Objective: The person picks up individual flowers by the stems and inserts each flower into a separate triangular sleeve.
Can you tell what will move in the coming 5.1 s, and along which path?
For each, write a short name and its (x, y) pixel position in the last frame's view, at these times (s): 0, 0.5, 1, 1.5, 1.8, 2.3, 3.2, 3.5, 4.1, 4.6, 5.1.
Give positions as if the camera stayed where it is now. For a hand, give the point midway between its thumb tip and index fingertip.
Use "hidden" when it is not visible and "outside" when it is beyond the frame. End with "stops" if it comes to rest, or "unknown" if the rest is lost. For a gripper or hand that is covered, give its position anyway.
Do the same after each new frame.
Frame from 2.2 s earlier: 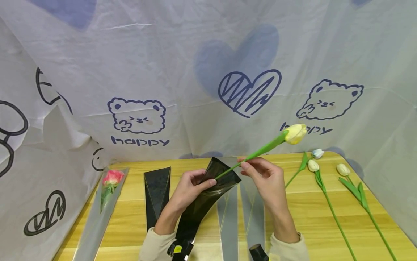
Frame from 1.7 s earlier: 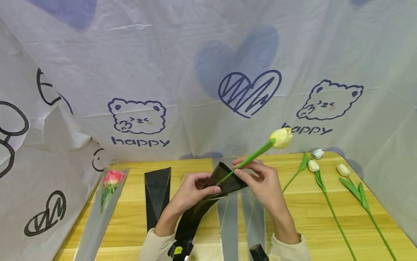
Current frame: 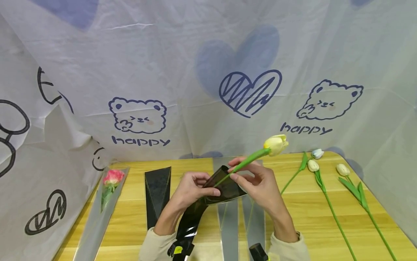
yellow tulip: (245, 162) (248, 163) (251, 160) (251, 166) (248, 163) (249, 164) (227, 177) (234, 173) (229, 177) (229, 182) (223, 161)
black triangular sleeve: (201, 204) (201, 205) (204, 205) (205, 200) (207, 198) (208, 199) (207, 200) (209, 189) (207, 196) (204, 197) (209, 185)
left hand: (217, 186) (218, 191) (220, 186) (218, 184) (217, 182) (215, 185) (218, 182) (215, 184) (213, 182) (213, 185) (210, 171)
right hand: (229, 171) (228, 174) (233, 171) (233, 175) (238, 166) (260, 155) (240, 165) (247, 163) (243, 166) (249, 170) (248, 154)

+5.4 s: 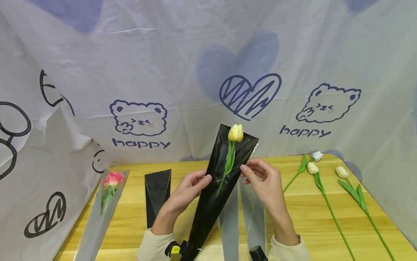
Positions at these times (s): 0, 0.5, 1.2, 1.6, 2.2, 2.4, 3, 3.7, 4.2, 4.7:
yellow tulip: (229, 164) (228, 169) (221, 174) (225, 171) (195, 178) (189, 187) (188, 192) stops
black triangular sleeve: (217, 188) (222, 194) (215, 187) (219, 187) (197, 197) (192, 204) (189, 208) stops
black triangular sleeve: (156, 202) (156, 202) (156, 202) (156, 202) (156, 202) (156, 202) (156, 202) (157, 206) (154, 202) (162, 195)
left hand: (212, 173) (211, 173) (208, 169) (216, 179) (194, 182) (188, 190) (174, 189) (157, 189) (152, 180) (159, 164)
right hand: (239, 165) (235, 165) (230, 167) (238, 163) (267, 161) (276, 163) (293, 167) (286, 181) (289, 189) (286, 187)

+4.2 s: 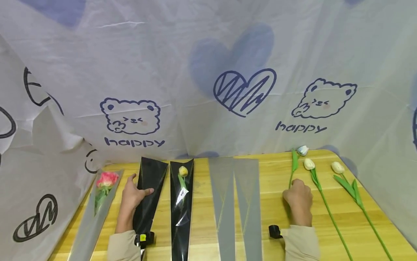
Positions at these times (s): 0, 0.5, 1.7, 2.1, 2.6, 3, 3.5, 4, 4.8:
blue-white tulip: (293, 171) (291, 170) (309, 132) (312, 134) (328, 129) (335, 128) (316, 135) (290, 139) (274, 150)
black triangular sleeve: (147, 203) (153, 197) (186, 198) (189, 200) (188, 199) (189, 199) (191, 200) (193, 199) (202, 201)
left hand: (146, 179) (153, 163) (187, 171) (196, 174) (197, 175) (199, 175) (201, 178) (203, 178) (208, 180)
right hand: (285, 186) (282, 184) (279, 153) (268, 154) (269, 150) (269, 149) (255, 152) (240, 159) (232, 162)

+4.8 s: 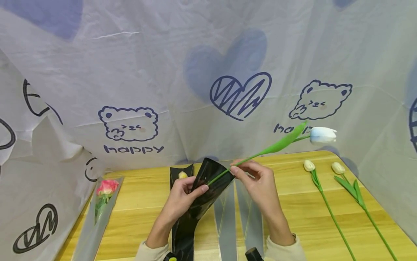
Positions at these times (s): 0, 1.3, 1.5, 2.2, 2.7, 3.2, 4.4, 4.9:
blue-white tulip: (262, 153) (240, 164) (234, 168) (224, 175) (225, 175) (221, 182) (221, 181) (218, 185)
black triangular sleeve: (197, 206) (195, 207) (195, 207) (196, 206) (196, 206) (197, 208) (205, 200) (206, 199)
right hand: (230, 166) (232, 165) (227, 170) (224, 172) (248, 160) (240, 161) (242, 164) (236, 171)

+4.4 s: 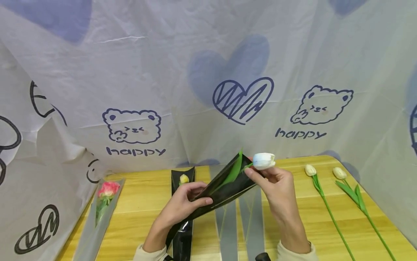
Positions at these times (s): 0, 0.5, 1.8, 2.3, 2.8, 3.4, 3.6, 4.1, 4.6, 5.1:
blue-white tulip: (223, 183) (220, 187) (218, 185) (219, 182) (182, 185) (143, 212) stops
black triangular sleeve: (207, 203) (208, 202) (215, 195) (218, 191) (184, 198) (142, 224) stops
translucent gray triangular sleeve: (226, 215) (226, 215) (226, 215) (226, 215) (226, 215) (226, 215) (226, 215) (226, 215) (227, 214) (218, 213)
left hand: (212, 193) (211, 192) (205, 179) (207, 178) (181, 183) (143, 210) (143, 210) (190, 186) (216, 183) (216, 186)
right hand: (244, 167) (238, 174) (234, 167) (229, 168) (245, 164) (315, 180) (323, 185) (338, 188) (334, 205) (321, 210)

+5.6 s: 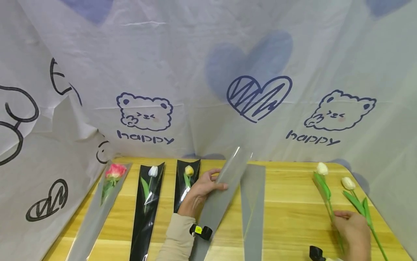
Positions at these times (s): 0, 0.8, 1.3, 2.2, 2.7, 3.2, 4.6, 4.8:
translucent gray triangular sleeve: (219, 200) (221, 197) (220, 198) (225, 201) (225, 203) (224, 202) (230, 199) (230, 199)
cream-white tulip: (330, 202) (323, 171) (331, 166) (349, 163) (364, 165) (353, 161) (303, 155) (294, 156)
left hand: (225, 177) (222, 170) (226, 175) (232, 185) (235, 186) (235, 186) (242, 183) (241, 183)
right hand: (326, 212) (310, 180) (310, 171) (321, 166) (330, 165) (319, 163) (280, 163) (275, 165)

